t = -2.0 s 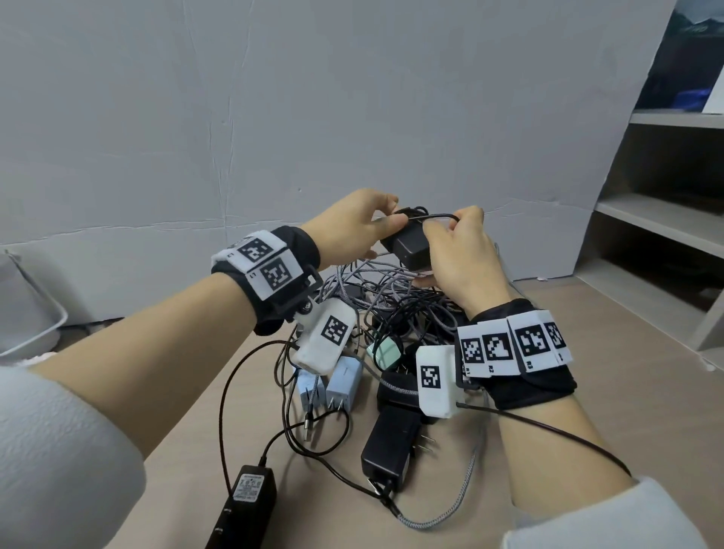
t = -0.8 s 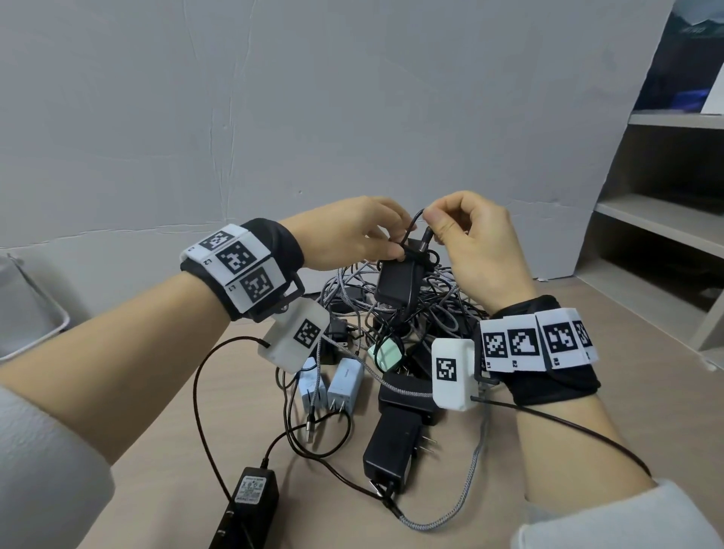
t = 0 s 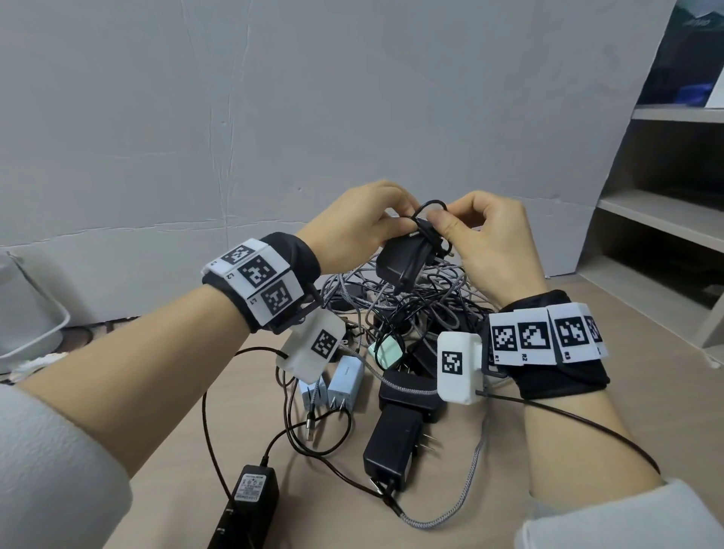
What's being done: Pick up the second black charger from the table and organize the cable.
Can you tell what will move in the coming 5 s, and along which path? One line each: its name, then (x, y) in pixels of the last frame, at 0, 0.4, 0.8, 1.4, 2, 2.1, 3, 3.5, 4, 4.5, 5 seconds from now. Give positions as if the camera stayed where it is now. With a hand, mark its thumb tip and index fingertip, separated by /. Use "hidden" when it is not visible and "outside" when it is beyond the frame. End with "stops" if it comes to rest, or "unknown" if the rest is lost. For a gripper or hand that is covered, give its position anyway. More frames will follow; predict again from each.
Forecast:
black charger with cable: (405, 257) (394, 263) (396, 261) (391, 236) (387, 240) (384, 240) (397, 236) (388, 241) (385, 254) (410, 280) (429, 259)
left hand: (407, 222)/(406, 224) (403, 225)/(401, 232) (406, 227)/(402, 231) (392, 203)/(384, 214) (402, 210)/(388, 220) (401, 212)/(385, 220) (414, 224)/(391, 221) (390, 237)/(393, 197) (385, 213)/(394, 224) (398, 251)/(408, 246) (405, 241)/(424, 222)
right hand: (429, 209)/(437, 221) (414, 220)/(422, 234) (427, 215)/(429, 223) (402, 236)/(412, 227) (391, 230)/(409, 225) (387, 239)/(403, 226) (400, 233)/(420, 231) (440, 215)/(446, 217) (433, 204)/(437, 205) (438, 199)/(445, 209) (444, 196)/(440, 219)

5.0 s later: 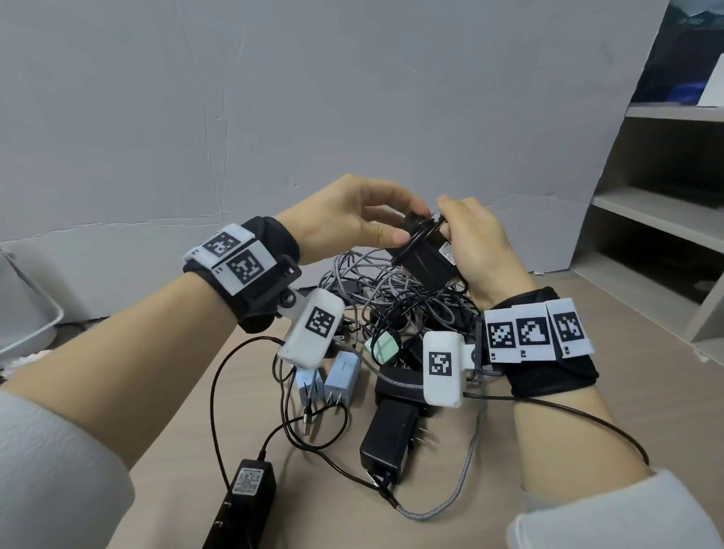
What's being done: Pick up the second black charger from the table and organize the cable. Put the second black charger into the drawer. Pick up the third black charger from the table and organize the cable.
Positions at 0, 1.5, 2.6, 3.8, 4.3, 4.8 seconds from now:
black charger with cable: (425, 255) (637, 266) outside outside outside hidden
left hand: (402, 237)/(420, 218) (558, 211)/(554, 252) outside outside outside (602, 232)/(591, 263)
right hand: (440, 192)/(436, 215) (606, 273)/(624, 222) outside outside outside (681, 339)/(687, 333)

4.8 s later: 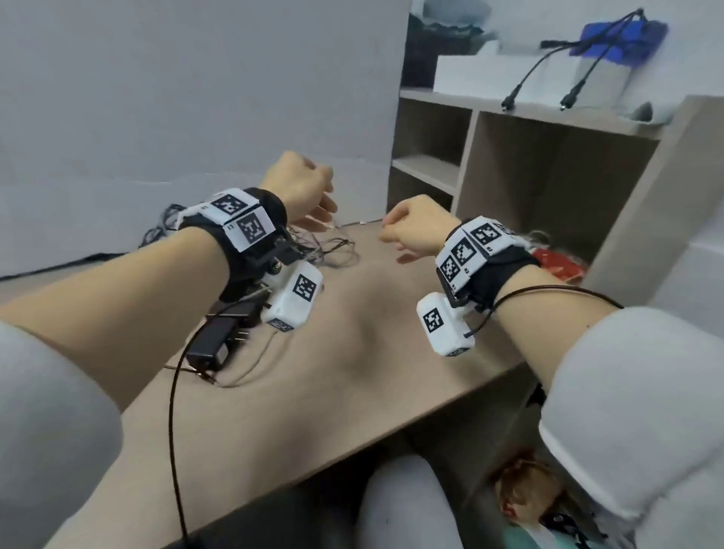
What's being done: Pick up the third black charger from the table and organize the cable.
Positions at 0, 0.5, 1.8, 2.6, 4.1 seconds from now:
tangled bunch of cables and chargers: (240, 303) (227, 260) (190, 179) (171, 169) (183, 204)
left hand: (323, 171)/(327, 193) (224, 260)/(217, 213) (172, 95)/(159, 105) (157, 74)/(145, 59) (161, 151)/(183, 114)
right hand: (380, 238)/(382, 233) (227, 262)/(236, 208) (240, 136)/(235, 110) (194, 120)/(188, 123) (184, 200)/(189, 199)

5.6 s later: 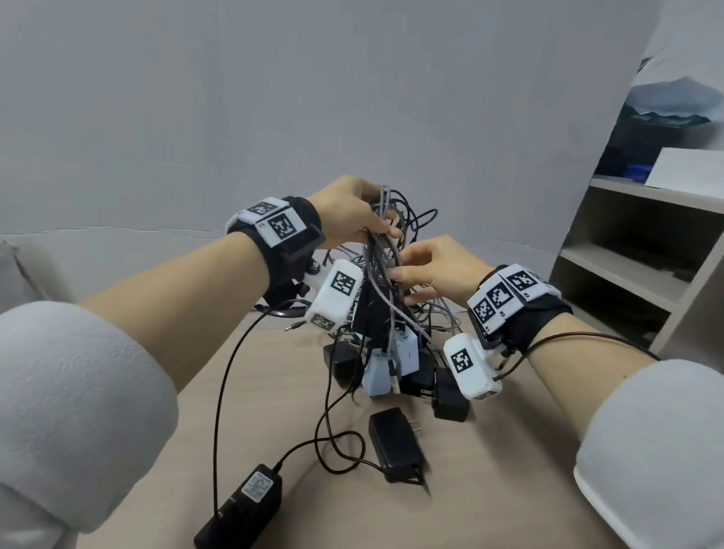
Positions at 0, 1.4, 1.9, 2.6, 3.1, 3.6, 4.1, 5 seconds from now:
black charger with cable: (373, 308) (374, 277) (383, 281) (393, 254) (436, 272) (477, 222) (459, 243) (429, 250)
tangled bunch of cables and chargers: (387, 300) (381, 314) (377, 322) (377, 314) (376, 304) (383, 310) (399, 353) (379, 338)
left hand: (386, 230)/(398, 210) (385, 237)/(381, 220) (379, 259)/(384, 238) (361, 251)/(376, 244) (349, 248)/(362, 231) (388, 264)/(404, 204) (413, 290)/(413, 300) (356, 205)/(352, 222)
right hand: (391, 275)/(396, 276) (400, 245)/(393, 253) (408, 241)/(403, 242) (415, 225)/(400, 230) (446, 219)/(429, 217) (476, 135)/(464, 156) (474, 174)/(457, 186) (401, 204)/(423, 187)

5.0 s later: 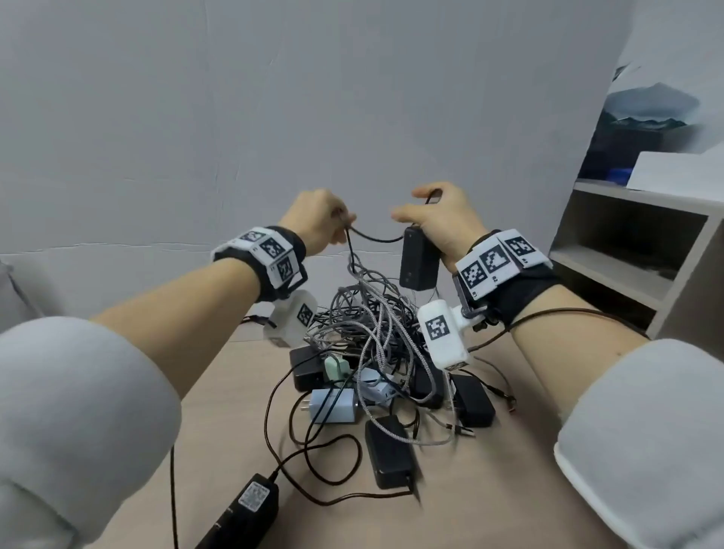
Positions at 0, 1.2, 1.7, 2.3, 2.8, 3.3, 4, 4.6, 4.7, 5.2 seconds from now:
black charger with cable: (420, 258) (434, 271) (432, 264) (412, 276) (438, 252) (407, 228) (412, 204) (365, 155) (363, 154) (383, 275)
tangled bunch of cables and chargers: (373, 345) (378, 357) stops
left hand: (347, 216)/(344, 232) (338, 342)/(348, 339) (351, 229)/(352, 246) (370, 199)/(372, 194) (434, 237)/(431, 274) (410, 219)/(408, 226) (424, 201)/(413, 190) (371, 143)/(358, 149) (370, 143)/(357, 150) (386, 264)/(392, 275)
right hand: (390, 214)/(411, 197) (432, 210)/(425, 221) (423, 201)/(422, 209) (394, 213)/(388, 219) (453, 200)/(445, 197) (486, 223)/(498, 245) (497, 274)/(509, 279) (471, 244)/(473, 249) (475, 221)/(474, 224) (460, 244)/(462, 234)

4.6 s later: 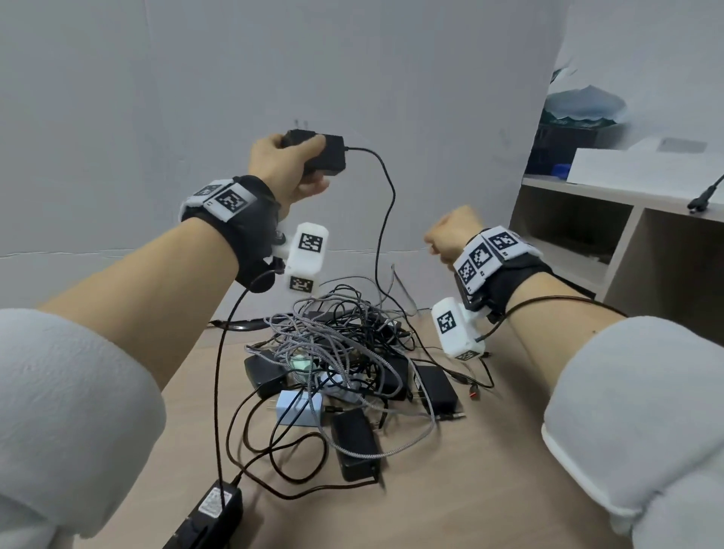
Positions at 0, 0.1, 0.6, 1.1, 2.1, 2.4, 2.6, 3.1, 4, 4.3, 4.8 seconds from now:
black charger with cable: (318, 154) (315, 153) (343, 273) (312, 302) (292, 304) (293, 306) (277, 301) (296, 308) (313, 270) (316, 261) (305, 261)
left hand: (322, 142)/(311, 148) (321, 142)/(310, 149) (343, 261)/(351, 272) (314, 295)/(318, 301) (304, 317)/(303, 289) (301, 304)/(301, 288) (276, 295)/(274, 278) (280, 298)/(291, 300) (321, 265)/(315, 268) (314, 253)/(315, 253) (300, 253)/(299, 248)
right hand: (426, 239)/(428, 243) (428, 216)/(427, 219) (416, 239)/(417, 230) (379, 265)/(376, 263) (296, 283)/(293, 294) (299, 289)/(302, 289) (315, 293)/(315, 297) (326, 279)/(324, 287) (311, 299)/(299, 303) (333, 288)/(321, 285) (320, 278)/(318, 288)

